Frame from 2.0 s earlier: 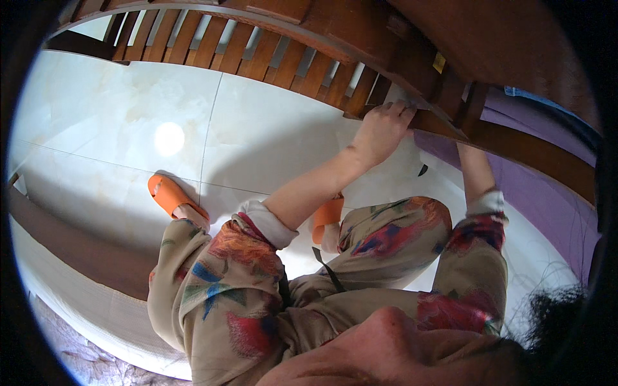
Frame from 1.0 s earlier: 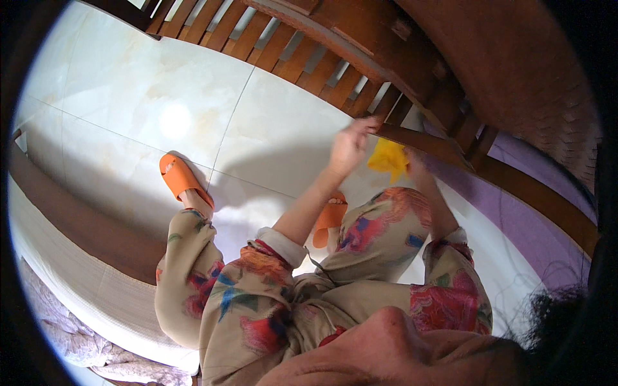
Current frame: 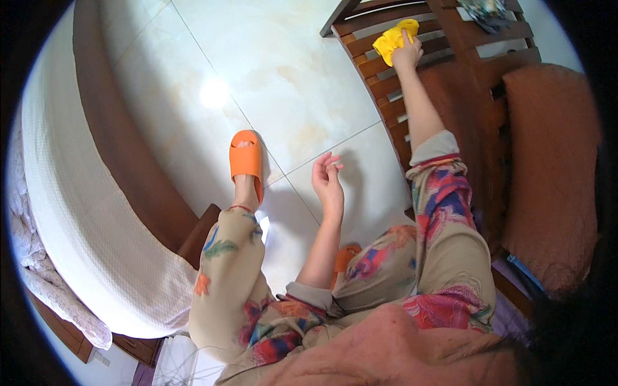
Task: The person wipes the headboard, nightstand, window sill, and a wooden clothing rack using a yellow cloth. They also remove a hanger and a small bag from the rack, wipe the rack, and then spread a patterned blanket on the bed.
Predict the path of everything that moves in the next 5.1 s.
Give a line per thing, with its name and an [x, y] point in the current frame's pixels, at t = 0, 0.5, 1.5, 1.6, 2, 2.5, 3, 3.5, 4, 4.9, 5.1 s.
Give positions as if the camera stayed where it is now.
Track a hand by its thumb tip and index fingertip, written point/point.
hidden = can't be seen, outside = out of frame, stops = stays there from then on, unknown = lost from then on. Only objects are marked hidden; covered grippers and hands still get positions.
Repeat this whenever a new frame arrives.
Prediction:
yellow cloth: [394, 40] [367, 23] [212, 86] [172, 63] hidden hidden hidden hidden hidden hidden hidden
left hand: [331, 163]/[330, 154] [353, 155]/[357, 148] [112, 266]/[101, 240] [78, 259]/[71, 232] unknown
right hand: [397, 44]/[401, 26] [380, 27]/[387, 27] [316, 86]/[296, 73] [314, 61]/[291, 52] outside unknown

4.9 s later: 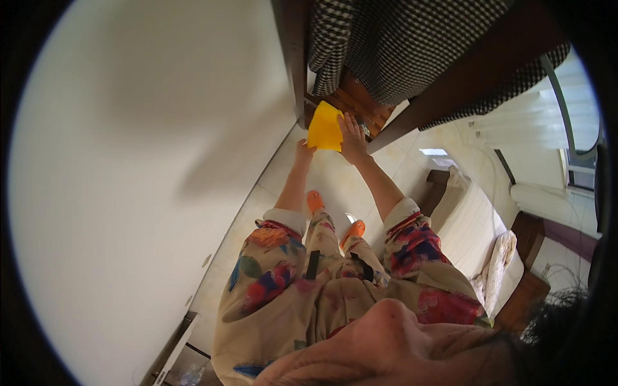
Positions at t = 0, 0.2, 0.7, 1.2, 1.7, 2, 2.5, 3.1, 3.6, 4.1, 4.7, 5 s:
yellow cloth: [325, 127] [351, 99] stops
white leaf-patterned blanket: [498, 265] [498, 265] [498, 265] [498, 265] [498, 265] [449, 297] [449, 302] [444, 288] [454, 334] [434, 301] [459, 287] [458, 281]
left hand: [315, 147]/[305, 140] [306, 164]/[298, 158] [305, 191]/[298, 182] [378, 208]/[379, 197] [401, 216]/[401, 204] [418, 253]/[418, 241] [437, 286]/[451, 268] [455, 261]/[456, 256] [492, 311]/[493, 307] [424, 303]/[429, 296] [446, 250]/[458, 242] [442, 245]/[451, 242]
right hand: [344, 140]/[340, 118] [341, 163]/[337, 144] [374, 245]/[376, 240] [344, 304]/[341, 308] [394, 314]/[388, 325] [426, 310]/[419, 318] [404, 295]/[412, 288] [407, 305]/[399, 298] outside [365, 341]/[367, 344] [476, 271]/[490, 275] [479, 260]/[488, 258]

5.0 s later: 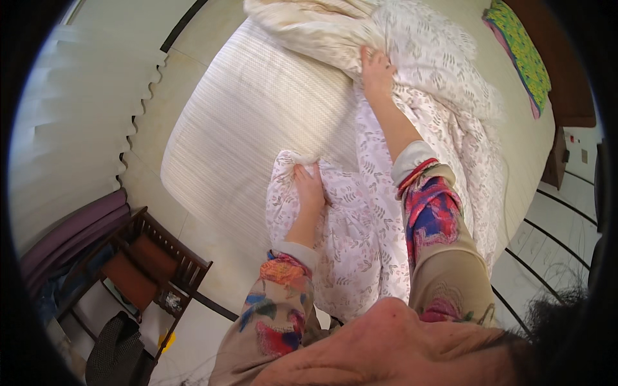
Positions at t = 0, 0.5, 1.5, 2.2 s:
white leaf-patterned blanket: [406, 145] [448, 172] [434, 217] [344, 173]
left hand: [317, 185]/[314, 163] [310, 177]/[307, 162] [337, 207]/[337, 190] [201, 159]/[194, 146]
right hand: [367, 73]/[365, 49] [562, 126]/[575, 133] [426, 216]/[437, 206] outside

